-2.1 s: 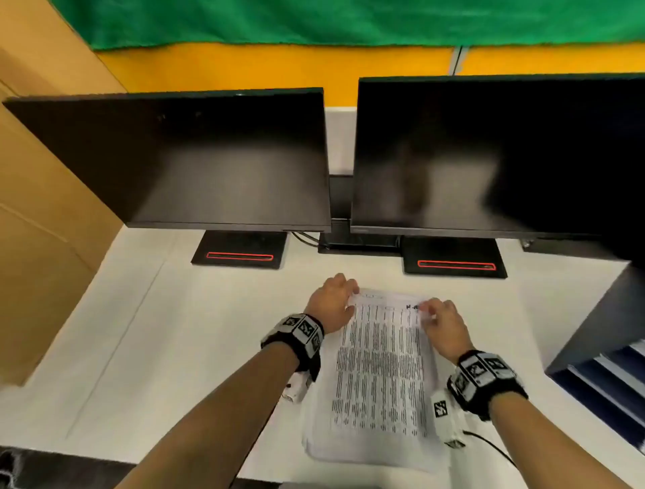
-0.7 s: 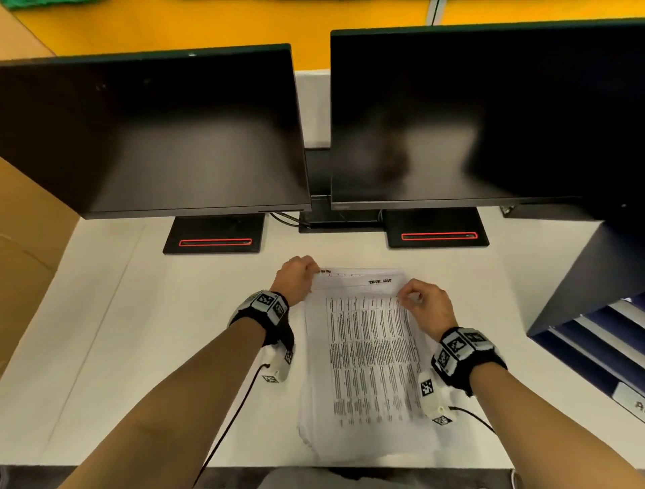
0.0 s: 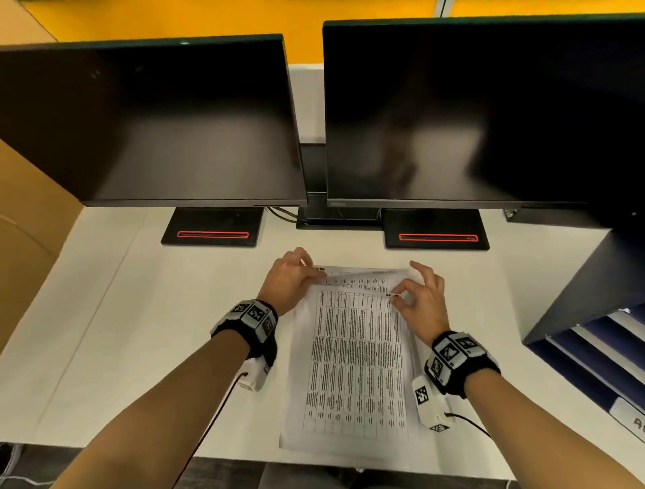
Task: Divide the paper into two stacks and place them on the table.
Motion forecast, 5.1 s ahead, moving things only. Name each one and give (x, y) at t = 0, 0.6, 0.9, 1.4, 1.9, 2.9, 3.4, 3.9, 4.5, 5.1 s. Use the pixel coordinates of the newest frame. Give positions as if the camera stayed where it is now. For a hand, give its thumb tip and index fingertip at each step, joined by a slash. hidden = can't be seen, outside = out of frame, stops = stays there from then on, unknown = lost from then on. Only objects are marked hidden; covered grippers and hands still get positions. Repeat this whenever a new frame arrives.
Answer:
thick stack of printed papers: (357, 363) (360, 372) (355, 369) (344, 360) (341, 361) (348, 356) (347, 359) (333, 354) (346, 350) (338, 380)
printed sheet marked H.R.: hidden hidden hidden (331, 366) (206, 365) (216, 348) stops
printed sheets marked Task List: hidden hidden hidden hidden (348, 366) (353, 367) (351, 367) (424, 378) (466, 363) (466, 363)
printed sheet marked I.T.: hidden hidden hidden hidden hidden hidden hidden (333, 356) (350, 355) (331, 336)
left hand: (316, 277)/(324, 273) (304, 292)/(301, 280) (297, 287)/(300, 280) (322, 295)/(322, 294) (212, 285)/(223, 283) (319, 286)/(316, 280) (320, 273)/(319, 273) (304, 285)/(317, 287) (311, 285)/(320, 288) (286, 348)/(282, 330)
right hand: (393, 301)/(393, 298) (393, 306)/(386, 305) (395, 304)/(388, 302) (388, 312)/(379, 295) (392, 302)/(381, 289) (391, 295)/(382, 294) (380, 297)/(381, 290) (452, 306)/(446, 296) (383, 299)/(377, 285) (369, 273)/(375, 264)

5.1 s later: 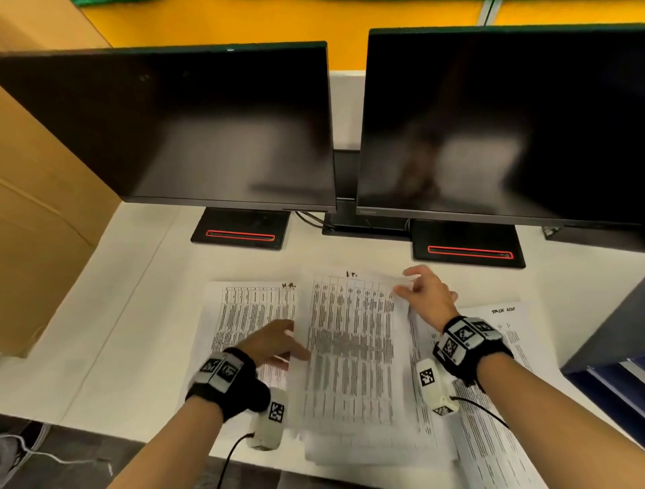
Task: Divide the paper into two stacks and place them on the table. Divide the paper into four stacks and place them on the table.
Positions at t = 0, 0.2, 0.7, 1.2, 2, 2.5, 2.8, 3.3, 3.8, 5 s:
thick stack of printed papers: (373, 403) (371, 366) (360, 350) (357, 352) (384, 388) (384, 388) (384, 388) (384, 388) (385, 388) (322, 436)
printed sheet marked H.R.: (245, 343) (245, 343) (245, 343) (245, 343) (245, 343) (245, 343) (245, 343) (245, 343) (245, 343) (225, 382)
printed sheet marked I.T.: (353, 347) (299, 300) (266, 253) (274, 260) stops
printed sheet marked Admin: hidden (376, 364) (376, 364) (373, 363) (364, 343) (457, 286) (493, 277) (500, 277) (502, 282) (502, 282)
left hand: (308, 356)/(304, 337) (261, 299)/(256, 291) (221, 246)/(223, 238) (226, 255)/(220, 243) (330, 279)/(322, 273) (329, 310)/(331, 281) (335, 317)/(334, 289) (338, 296)/(335, 300) (333, 312)/(326, 280) (273, 331)/(251, 308)
right hand: (396, 285)/(402, 277) (410, 297)/(413, 280) (412, 301)/(411, 286) (404, 294)/(408, 299) (406, 312)/(413, 290) (507, 291)/(519, 281) (554, 267)/(572, 263) (462, 282)/(462, 254) (406, 339)/(421, 302) (371, 375)/(380, 343)

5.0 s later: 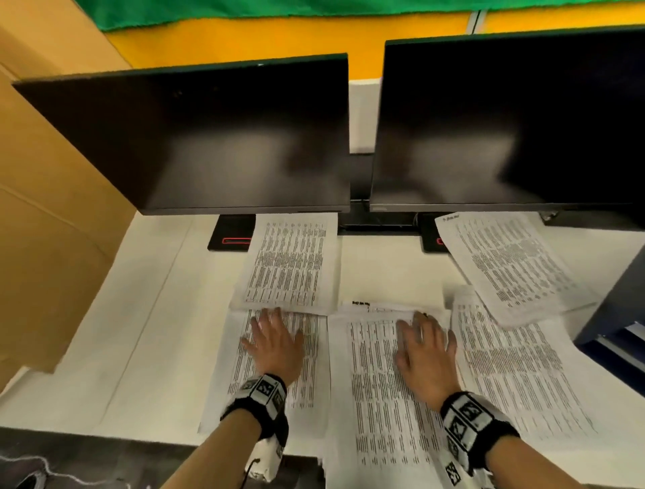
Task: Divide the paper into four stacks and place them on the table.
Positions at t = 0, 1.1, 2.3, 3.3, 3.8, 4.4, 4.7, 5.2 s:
thick stack of printed papers: (388, 391) (373, 406) (423, 392) (423, 379) (436, 384) (445, 392) (445, 394) (438, 393)
printed sheet marked H.R.: (268, 371) (268, 396) stops
left hand: (300, 326)/(276, 307) (305, 296)/(303, 281) (358, 320)/(355, 320) (342, 297)/(346, 290) (380, 295)/(376, 305) (380, 312)/(382, 312) (383, 313)/(383, 316) (374, 328)/(374, 308)
right hand: (398, 361)/(402, 331) (374, 353)/(384, 321) (450, 323)/(445, 312) (423, 316)/(426, 315) (436, 320)/(433, 320) (439, 336)/(438, 334) (441, 344)/(441, 346) (431, 341)/(430, 339)

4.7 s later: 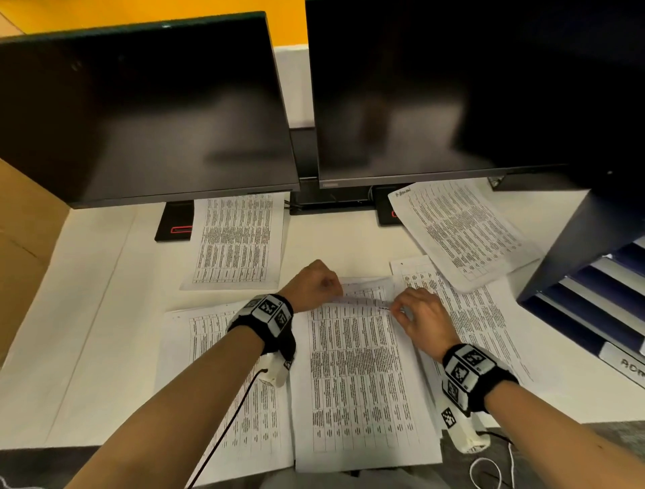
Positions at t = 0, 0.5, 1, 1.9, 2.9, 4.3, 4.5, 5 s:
printed sheet marked H.R.: hidden hidden hidden (357, 297) (250, 285) (229, 372) stops
left hand: (337, 291)/(338, 293) (330, 306)/(330, 286) (328, 301)/(332, 288) (334, 299)/(334, 296) (206, 213)/(210, 209) (325, 297)/(325, 290) (329, 302)/(324, 287) (328, 295)/(329, 289)
right hand: (395, 315)/(394, 317) (386, 313)/(384, 311) (386, 313)/(383, 312) (389, 307)/(383, 291) (401, 303)/(386, 296) (387, 316)/(379, 312) (388, 315)/(380, 313) (393, 314)/(383, 309)

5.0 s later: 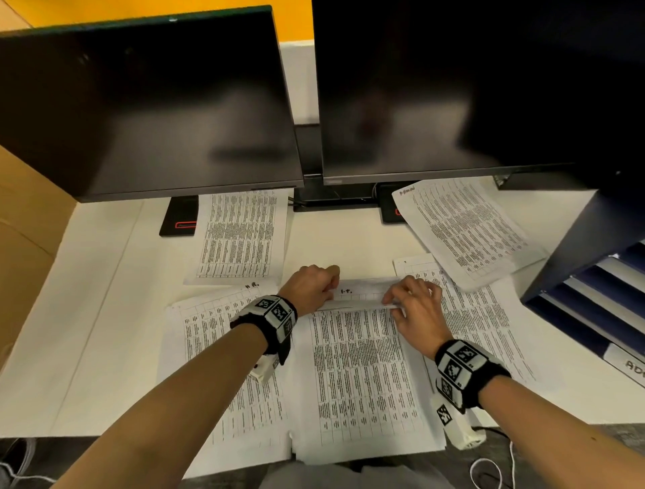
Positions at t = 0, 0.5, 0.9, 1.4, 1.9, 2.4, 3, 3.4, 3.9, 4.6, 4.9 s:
printed sheet marked H.R.: hidden hidden hidden hidden hidden (358, 287) (251, 213) (214, 324) (226, 360) (233, 358) (233, 358)
left hand: (330, 292)/(332, 285) (341, 289)/(340, 291) (337, 297)/(343, 277) (347, 305)/(338, 304) (324, 293)/(320, 283) (321, 281)/(332, 276) (168, 161)/(176, 165) (170, 268)/(176, 268) (197, 284)/(206, 271) (333, 295)/(329, 295) (336, 295)/(329, 296)
right hand: (395, 312)/(385, 306) (395, 313)/(387, 310) (395, 314)/(386, 311) (394, 316)/(387, 307) (395, 310)/(386, 307) (399, 304)/(389, 302) (401, 301)/(392, 300) (402, 300)/(392, 299) (391, 298)/(381, 294) (393, 308)/(384, 301) (398, 312)/(391, 303)

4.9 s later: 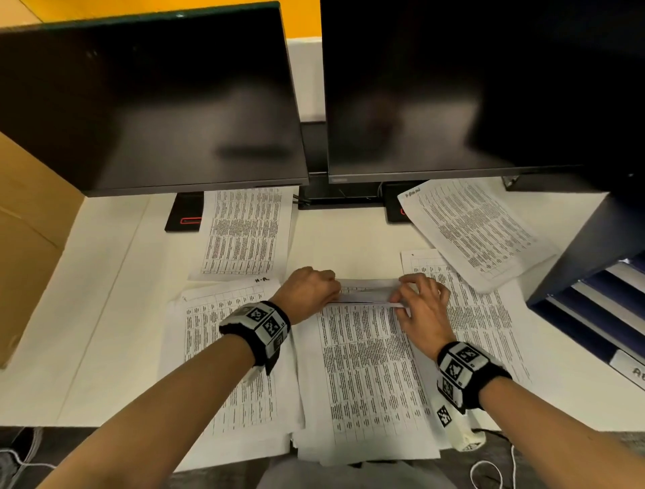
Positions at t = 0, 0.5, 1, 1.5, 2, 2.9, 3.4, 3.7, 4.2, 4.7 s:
thick stack of printed papers: (367, 363) (365, 366) (366, 365) (367, 365) (368, 364) (364, 346) stops
printed sheet marked H.R.: hidden hidden hidden hidden hidden (353, 277) (355, 264) (342, 208) (221, 320) (234, 342)
left hand: (339, 294)/(331, 295) (318, 275)/(325, 279) (324, 296)/(334, 273) (337, 298)/(334, 290) (317, 295)/(315, 288) (323, 268)/(311, 272) (333, 239)/(335, 241) (276, 147)/(282, 152) (183, 263)/(188, 266) (193, 277)/(206, 271)
right hand: (401, 312)/(394, 303) (401, 314)/(393, 310) (399, 310)/(383, 281) (396, 316)/(387, 305) (399, 310)/(388, 305) (396, 297)/(385, 290) (402, 297)/(387, 293) (398, 295)/(385, 290) (392, 290)/(380, 285) (390, 290)/(380, 285)

